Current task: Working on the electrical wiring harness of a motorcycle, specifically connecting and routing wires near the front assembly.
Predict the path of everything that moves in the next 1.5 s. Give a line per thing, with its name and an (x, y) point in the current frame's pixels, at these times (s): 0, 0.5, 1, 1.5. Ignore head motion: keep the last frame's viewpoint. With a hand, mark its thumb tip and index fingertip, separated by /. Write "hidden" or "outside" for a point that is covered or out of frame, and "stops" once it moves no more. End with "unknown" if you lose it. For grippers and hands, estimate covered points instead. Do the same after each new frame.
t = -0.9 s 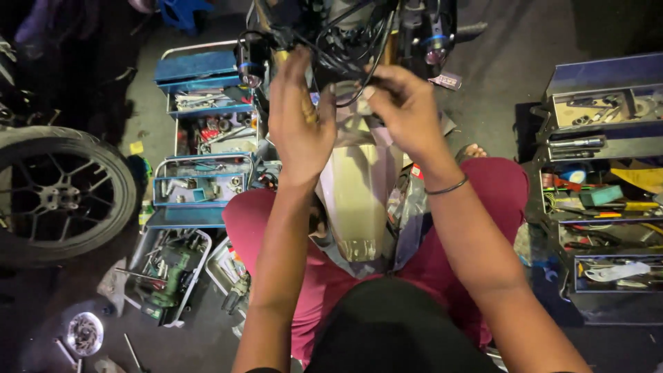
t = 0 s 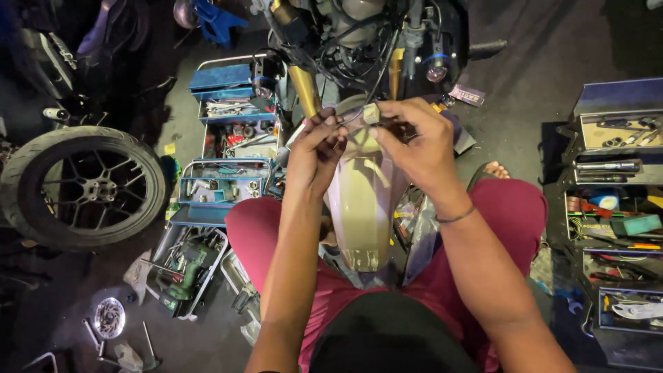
black wiring harness with white connector: (357, 114) (342, 117) (350, 119) (361, 71)
left hand: (333, 122)/(331, 111) (331, 124)/(327, 117) (318, 127)/(321, 141) (342, 53)/(342, 33)
right hand: (375, 127)/(381, 104) (353, 130)/(354, 111) (419, 105)/(407, 96) (383, 64)/(388, 38)

